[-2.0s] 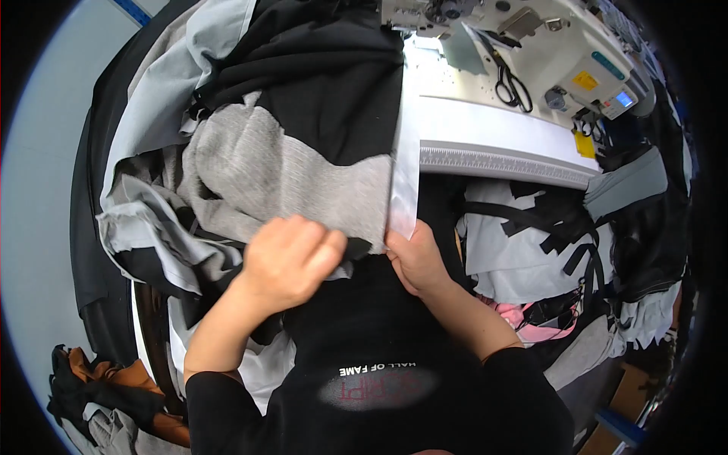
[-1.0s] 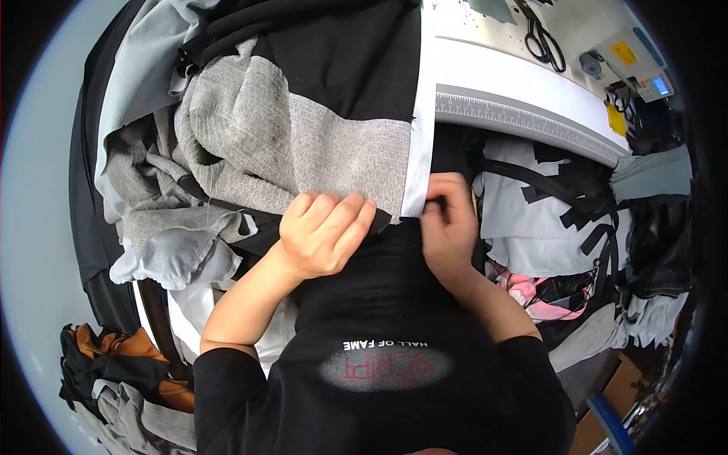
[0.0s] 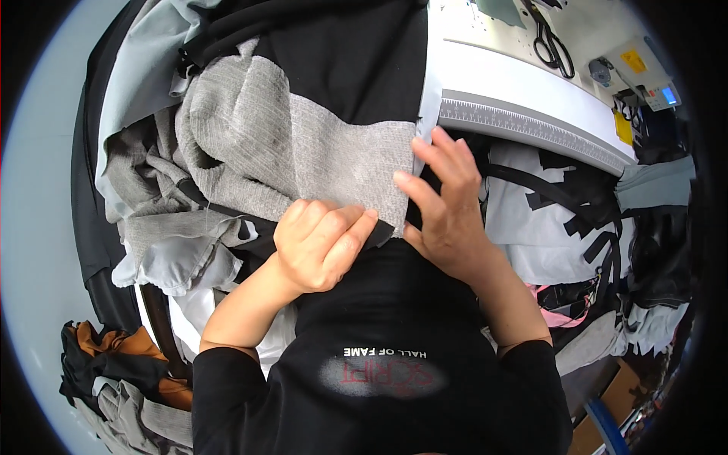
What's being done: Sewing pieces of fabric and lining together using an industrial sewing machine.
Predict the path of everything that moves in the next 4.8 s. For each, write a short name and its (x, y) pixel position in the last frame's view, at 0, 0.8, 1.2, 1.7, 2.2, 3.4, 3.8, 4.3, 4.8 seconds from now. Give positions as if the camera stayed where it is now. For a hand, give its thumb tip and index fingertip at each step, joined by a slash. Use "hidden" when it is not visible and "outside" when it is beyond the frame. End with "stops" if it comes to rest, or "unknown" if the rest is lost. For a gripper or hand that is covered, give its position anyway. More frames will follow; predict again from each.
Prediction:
black and grey fabric cover: (301, 102) (289, 98) (286, 94) (289, 84) (285, 97) (291, 112) (292, 100) (306, 72) (315, 97)
left hand: (357, 238)/(369, 210) (327, 90)/(298, 77) (348, 18)/outside (277, 60)/(243, 38) (335, 210)/(350, 189) (378, 220)/(384, 205) (372, 224)/(380, 209) (374, 172)/(361, 141) (385, 103)/(408, 70)
right hand: (409, 205)/(401, 169) (406, 197)/(394, 186) unknown

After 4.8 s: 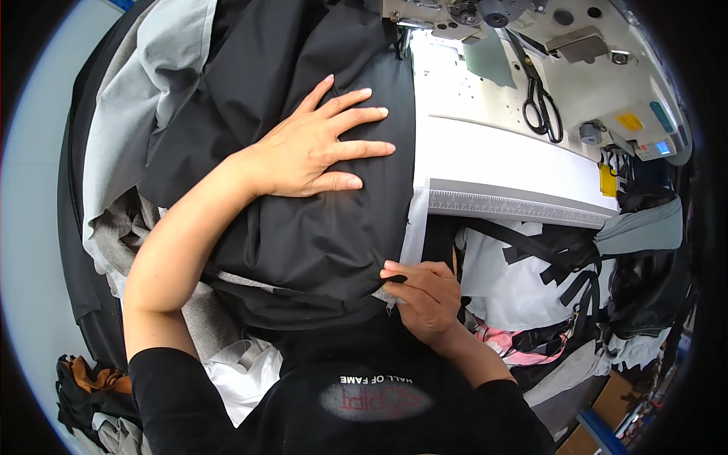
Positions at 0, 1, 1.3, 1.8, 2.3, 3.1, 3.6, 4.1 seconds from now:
black and grey fabric cover: (290, 182) (296, 146) (296, 136) (250, 133) (248, 156) (262, 130) (267, 127) (267, 116)
left hand: (360, 188)/(386, 146) (357, 40)/(366, 26) (339, 17)/(348, 10) (358, 141)/(364, 91) (281, 92)/(285, 90) (357, 153)/(376, 131) (382, 133)/(413, 107) (370, 130)/(390, 106)
right hand: (395, 285)/(391, 281) (416, 156)/(399, 144) (406, 114)/(397, 107) (412, 103)/(401, 95) (391, 98)/(385, 90) (407, 112)/(402, 102) (419, 150)/(405, 134) (406, 173)/(401, 158)

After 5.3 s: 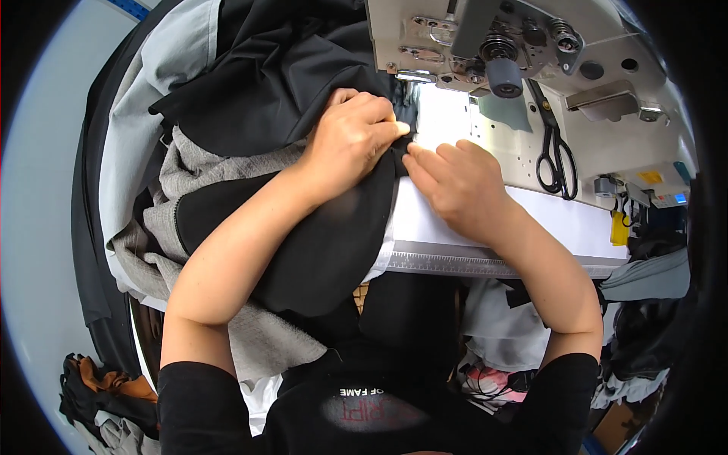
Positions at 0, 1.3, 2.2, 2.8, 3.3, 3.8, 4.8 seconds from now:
black and grey fabric cover: (262, 165) (263, 154) (260, 161) (263, 150) (260, 140) (272, 176) (256, 164)
left hand: (389, 138)/(403, 129) (393, 136)/(391, 129) (374, 157)/(401, 133) (371, 132)/(401, 112) (364, 117)/(389, 96) (374, 96)/(362, 89) (389, 148)/(398, 140)
right hand: (425, 183)/(424, 176) (416, 184)/(420, 182) (426, 181)/(424, 172) (414, 169)/(414, 154) (406, 165)/(410, 154) (407, 172)/(406, 159) (405, 191)/(408, 179)

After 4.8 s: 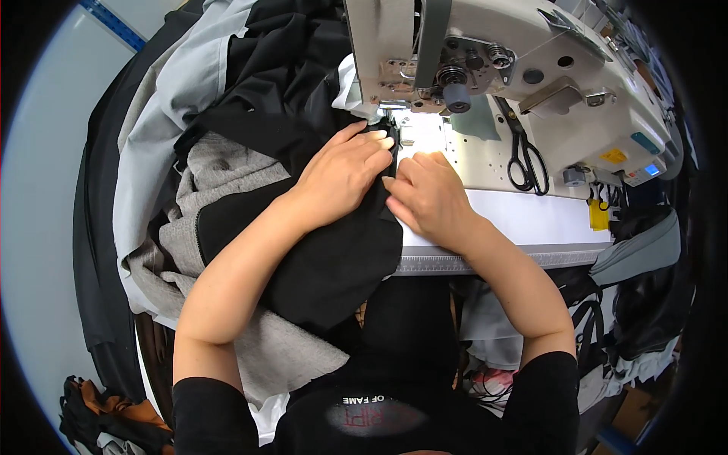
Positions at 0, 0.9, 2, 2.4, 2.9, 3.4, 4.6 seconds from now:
black and grey fabric cover: (262, 188) (262, 162) (270, 189) (268, 187) (270, 189) (261, 188) (267, 187)
long grey fabric strip: (639, 250) (650, 251) (641, 250) (625, 251) (551, 215) (534, 272) (451, 235)
right hand: (393, 205)/(395, 193) (609, 259)/(623, 264) (640, 256)/(638, 262) (592, 237)/(599, 242) (451, 238)/(434, 228) (380, 280)/(370, 271) (408, 141)/(412, 135)

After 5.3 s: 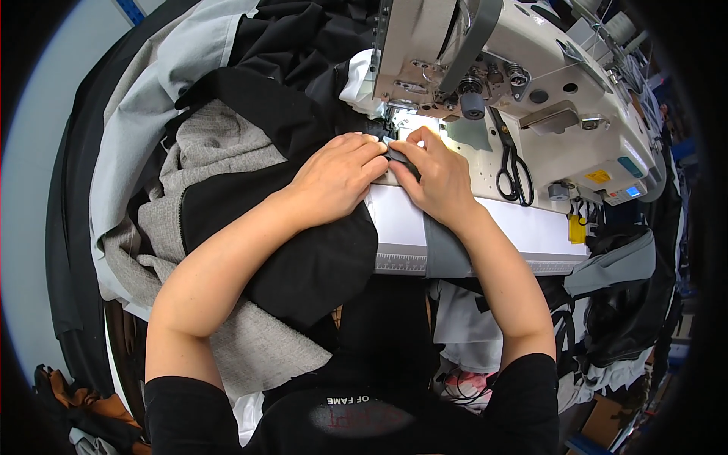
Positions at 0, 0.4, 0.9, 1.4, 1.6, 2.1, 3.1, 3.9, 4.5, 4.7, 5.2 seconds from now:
black and grey fabric cover: (256, 176) (254, 179) (253, 173) (258, 173) (256, 173) (259, 173) (260, 168) (256, 169) (253, 194) (256, 205) (228, 188)
long grey fabric strip: (446, 248) (446, 252) (447, 248) (450, 249) (449, 244) (449, 239) (440, 223) (454, 230) (476, 229) (451, 209) (451, 209)
left hand: (370, 180)/(379, 167) (370, 180)/(378, 166) (368, 179)/(379, 166) (369, 179)/(377, 167) (370, 179)/(376, 169) (369, 178)/(377, 165) (369, 172)/(380, 162) (371, 169)/(379, 159) (343, 269)/(350, 214) (248, 236)/(233, 187) (223, 150)/(227, 118)
right hand: (400, 165)/(399, 149) (399, 166)/(398, 156) (408, 149)/(402, 138) (405, 151)/(396, 138) (406, 155)/(398, 140) (410, 146)/(400, 131) (442, 146)/(434, 124) (446, 153)/(431, 134) (484, 178)/(472, 154) (384, 258)/(382, 228) (266, 257)/(264, 244)

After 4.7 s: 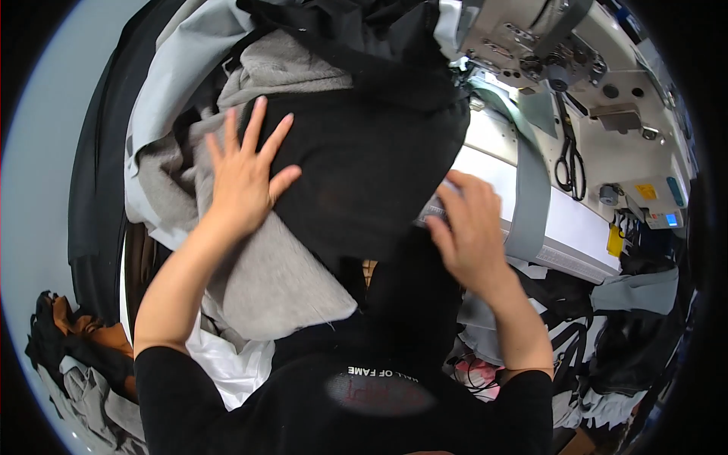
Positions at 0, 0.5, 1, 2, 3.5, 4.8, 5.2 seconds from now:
black and grey fabric cover: (313, 142) (286, 120) (276, 132) (302, 129) (288, 208) stops
white lining fabric: (231, 364) (231, 364) (231, 364) (231, 364) (231, 364) (180, 372) (229, 256)
left hand: (301, 169)/(295, 116) (286, 82)/(295, 52) (179, 223)/(190, 201) (261, 260)/(275, 247) (265, 410)/(253, 380) (72, 67)/(58, 79) outside
right hand: (441, 219)/(446, 186) (323, 189)/(321, 178) (347, 200)/(371, 167) (331, 265)/(329, 250) (386, 288)/(404, 295) (243, 358)/(231, 390) (336, 310)/(324, 263)

